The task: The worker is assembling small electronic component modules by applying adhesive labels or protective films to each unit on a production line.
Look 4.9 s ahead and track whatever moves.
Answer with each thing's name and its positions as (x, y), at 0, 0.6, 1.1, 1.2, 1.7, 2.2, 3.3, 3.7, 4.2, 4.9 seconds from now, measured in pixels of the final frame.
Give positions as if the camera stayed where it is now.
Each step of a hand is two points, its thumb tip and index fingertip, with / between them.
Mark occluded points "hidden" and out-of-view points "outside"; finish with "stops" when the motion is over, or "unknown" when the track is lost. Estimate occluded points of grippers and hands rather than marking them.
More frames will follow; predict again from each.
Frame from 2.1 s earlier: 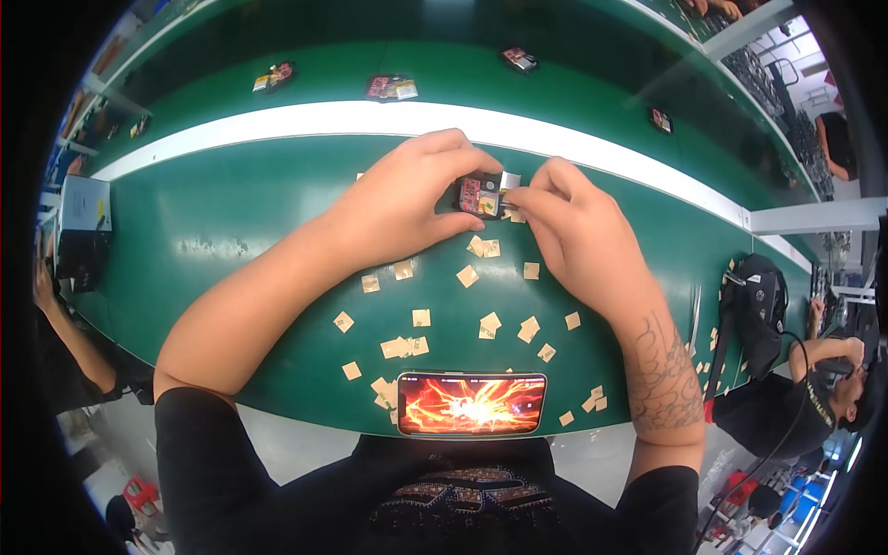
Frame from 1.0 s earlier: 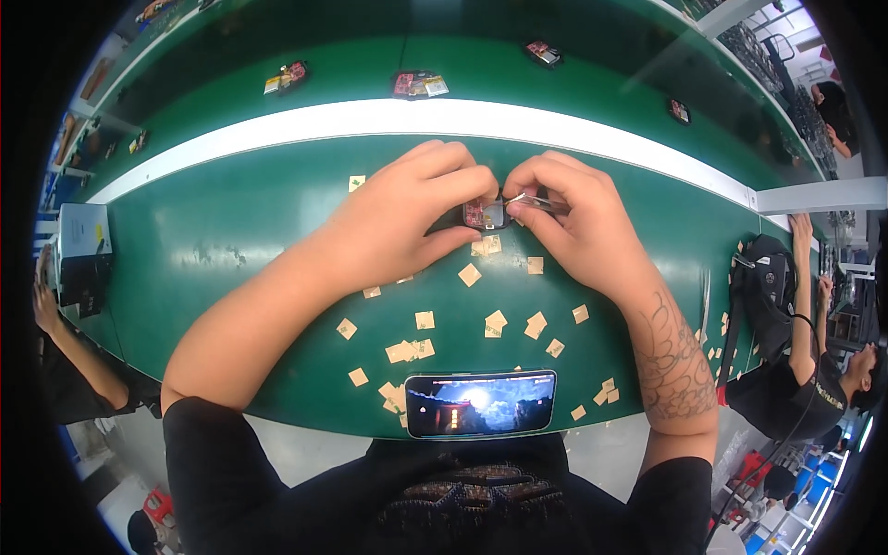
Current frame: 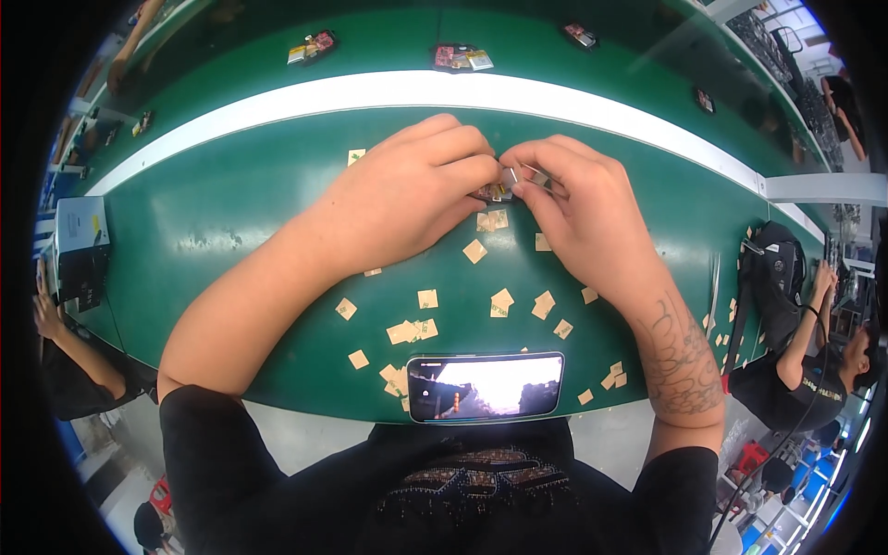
black module with red circuit board and battery: (494, 190) (498, 187) (498, 190) (505, 189) (499, 151) (479, 14) (657, 61) stops
black module with red circuit board and battery: (458, 57) (458, 57) (458, 57) (458, 57) (458, 57) (458, 57) (504, 188) (501, 177) (498, 190) (504, 184)
metal tweezers: (542, 180) (547, 183) (545, 185) (551, 184) (569, 164) hidden (547, 195) (554, 188) (546, 196) (585, 171)
tan square of backing paper: (545, 167) (534, 174) (530, 175) (537, 173) (552, 143) hidden hidden hidden hidden hidden
left hand: (468, 204)/(493, 178) (473, 206)/(496, 163) (484, 212)/(501, 166) (486, 212)/(502, 165) (490, 185)/(502, 134) (492, 13)/outside (490, 209)/(533, 138) (491, 199)/(541, 127) (484, 212)/(515, 151) (481, 210)/(498, 190)
right hand: (521, 183)/(509, 160) (522, 188)/(518, 167) (516, 189)/(513, 170) (522, 185)/(518, 167) (524, 163)/(525, 148) (578, 115)/(574, 108) (550, 197)/(541, 185) (542, 193)/(541, 178) (531, 203)/(524, 181) (546, 184)/(538, 162)

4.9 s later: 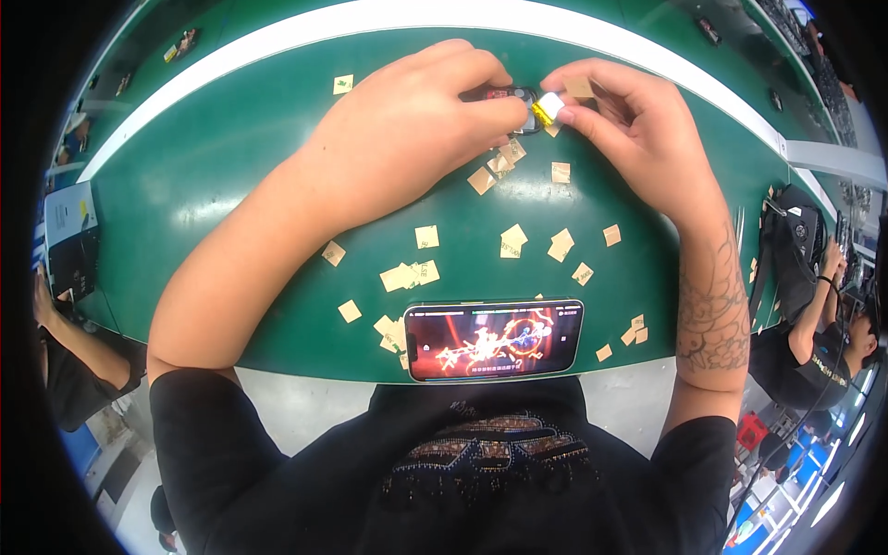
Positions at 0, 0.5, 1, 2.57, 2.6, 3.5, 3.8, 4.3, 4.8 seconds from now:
black module with red circuit board and battery: (515, 110) (518, 109) (511, 116) (516, 111) (515, 115) outside outside outside outside
black module with red circuit board and battery: outside outside outside outside outside outside outside (566, 17) (484, 72)
metal tweezers: (605, 101) (576, 112) (575, 112) (552, 105) (550, 107) hidden hidden hidden hidden
tan square of backing paper: (579, 87) (538, 101) hidden hidden hidden hidden hidden hidden hidden
left hand: (487, 141)/(508, 117) (483, 144)/(507, 117) (492, 145)/(510, 94) (499, 147)/(511, 79) (498, 147)/(511, 79) outside outside (577, 38)/(606, 9) (485, 110)/(523, 38)
right hand: (562, 113)/(552, 91) (539, 114)/(535, 90) (538, 121)/(534, 100) (526, 114)/(522, 98) (525, 113)/(521, 97) (566, 68)/(570, 49) (569, 60)/(560, 55) (545, 88)/(543, 87) (530, 106)/(515, 91)

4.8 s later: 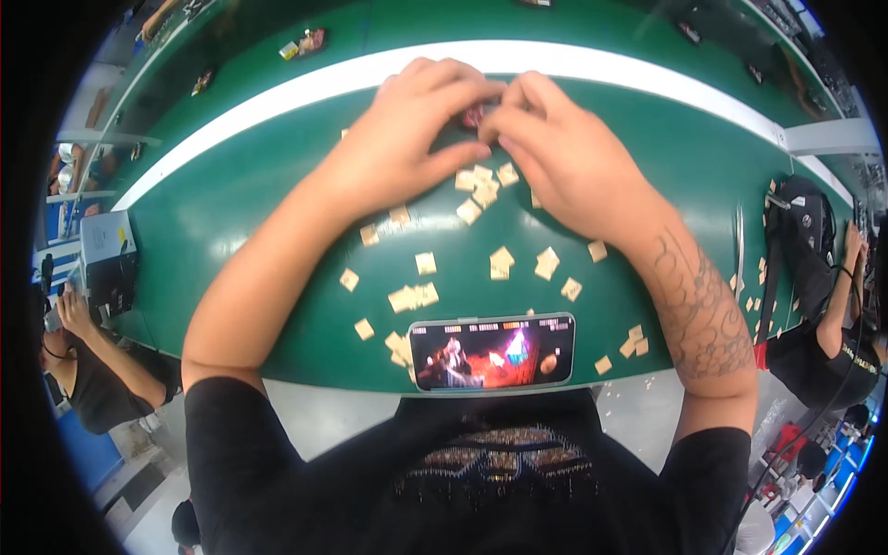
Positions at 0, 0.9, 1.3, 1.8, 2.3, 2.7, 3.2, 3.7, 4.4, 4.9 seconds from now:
black module with red circuit board and battery: (477, 117) (489, 149) (486, 150) (485, 150) (486, 155) (486, 156) (494, 162) (490, 167) (484, 161) (487, 130)
metal tweezers: hidden (551, 136) (540, 143) (526, 152) (547, 113) (553, 131) (560, 155) (539, 158) (551, 140) (560, 127)
tan square of backing paper: hidden (491, 155) (491, 155) (493, 156) (531, 110) hidden hidden hidden hidden hidden
left hand: (474, 154)/(496, 84) (472, 179)/(491, 105) (476, 178)/(485, 106) (478, 177)/(485, 112) (470, 181)/(486, 122) (470, 186)/(487, 127) (477, 195)/(492, 168) (477, 192)/(488, 157) (478, 191)/(484, 145) (465, 134)/(470, 101)
right hand: (508, 147)/(493, 135) (525, 151)/(521, 128) (540, 141)/(523, 116) (533, 160)/(530, 144) (545, 119)/(546, 113) (541, 136)/(541, 125) (534, 164)/(521, 141) (516, 168)/(506, 145) (514, 160)/(509, 152) (498, 137)/(499, 116)

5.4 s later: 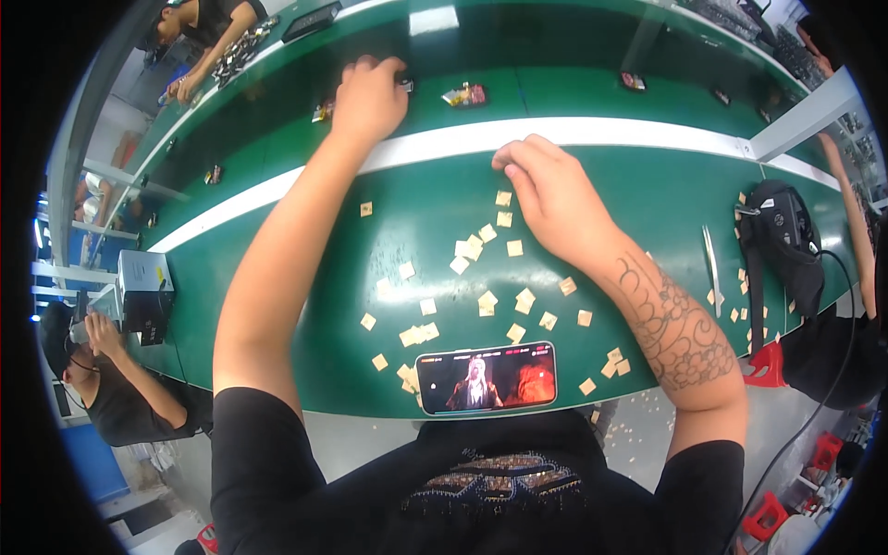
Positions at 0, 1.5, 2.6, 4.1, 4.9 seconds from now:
black module with red circuit board and battery: (402, 86) (426, 81) stops
black module with red circuit board and battery: (468, 96) (508, 205) (484, 198) (481, 207) (485, 208)
metal tweezers: hidden (519, 196) (534, 168) (522, 203) (532, 181)
left hand: (399, 85)/(403, 64) (500, 229)/(506, 155) (467, 217)/(484, 158) (463, 223)/(482, 164) (462, 226)/(481, 182)
right hand: (514, 166)/(502, 164) (537, 199)/(533, 189) (536, 168)/(536, 163) (505, 212)/(486, 188) (506, 194)/(495, 181)

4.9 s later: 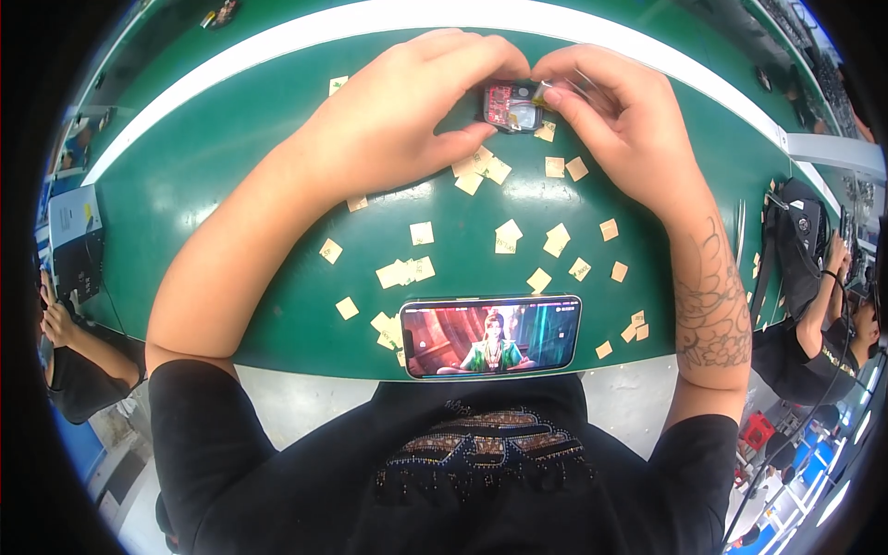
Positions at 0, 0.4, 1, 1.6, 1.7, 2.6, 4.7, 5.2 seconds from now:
black module with red circuit board and battery: (512, 107) (518, 117) (516, 122) (506, 111) (507, 109) (494, 114) (654, 10) (654, 10)
black module with red circuit board and battery: outside outside outside outside outside outside (520, 88) (512, 88)
metal tweezers: (591, 90) (610, 97) (576, 105) (575, 96) (578, 93) (568, 83) (541, 97) (566, 94)
tan square of backing paper: hidden hidden hidden hidden hidden hidden (526, 100) (545, 104)
left hand: (478, 125)/(525, 71) (477, 134)/(512, 110) (476, 131)/(510, 110) (473, 127)/(512, 88) (474, 125)/(513, 86) (479, 133)/(508, 75) (483, 118)/(502, 65) (485, 120)/(504, 67)
right hand: (550, 95)/(539, 75) (568, 115)/(556, 94) (541, 113)/(531, 90) (534, 113)/(528, 84) (536, 108)/(530, 78) (532, 99)/(530, 79) (562, 109)/(551, 96) (561, 95)/(561, 80)

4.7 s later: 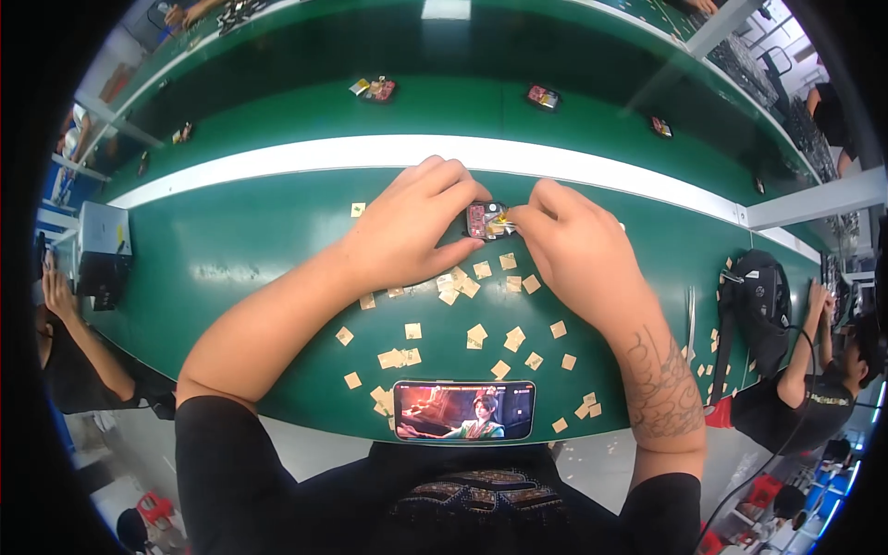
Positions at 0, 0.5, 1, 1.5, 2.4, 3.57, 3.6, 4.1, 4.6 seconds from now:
black module with red circuit board and battery: (490, 221) (482, 222) (482, 231) (487, 238) (477, 240) (492, 223) (491, 223) (481, 141) (473, 79)
black module with red circuit board and battery: (377, 89) (377, 89) (377, 89) (377, 89) (377, 89) (377, 89) (377, 89) (377, 89) (516, 171)
metal tweezers: (508, 225) (528, 220) (548, 227) (559, 223) (526, 234) hidden hidden hidden hidden
tan square of backing paper: (497, 228) (514, 227) (531, 227) (537, 218) (505, 235) (514, 215) (507, 217) (502, 167) (503, 193)
left hand: (465, 240)/(480, 198) (467, 242)/(481, 200) (472, 235)/(498, 196) (465, 247)/(484, 229) (462, 254)/(474, 232) (478, 228)/(487, 195) (472, 220)/(478, 194) (456, 74)/(467, 47) (508, 177)/(523, 147)
right hand: (523, 233)/(516, 223) (525, 220)/(525, 208) (513, 228)/(510, 211) (525, 233)/(515, 216) (506, 239)/(500, 218) (500, 216)/(499, 199) (500, 217)/(500, 196) (522, 185)/(520, 181) (545, 169)/(538, 160)

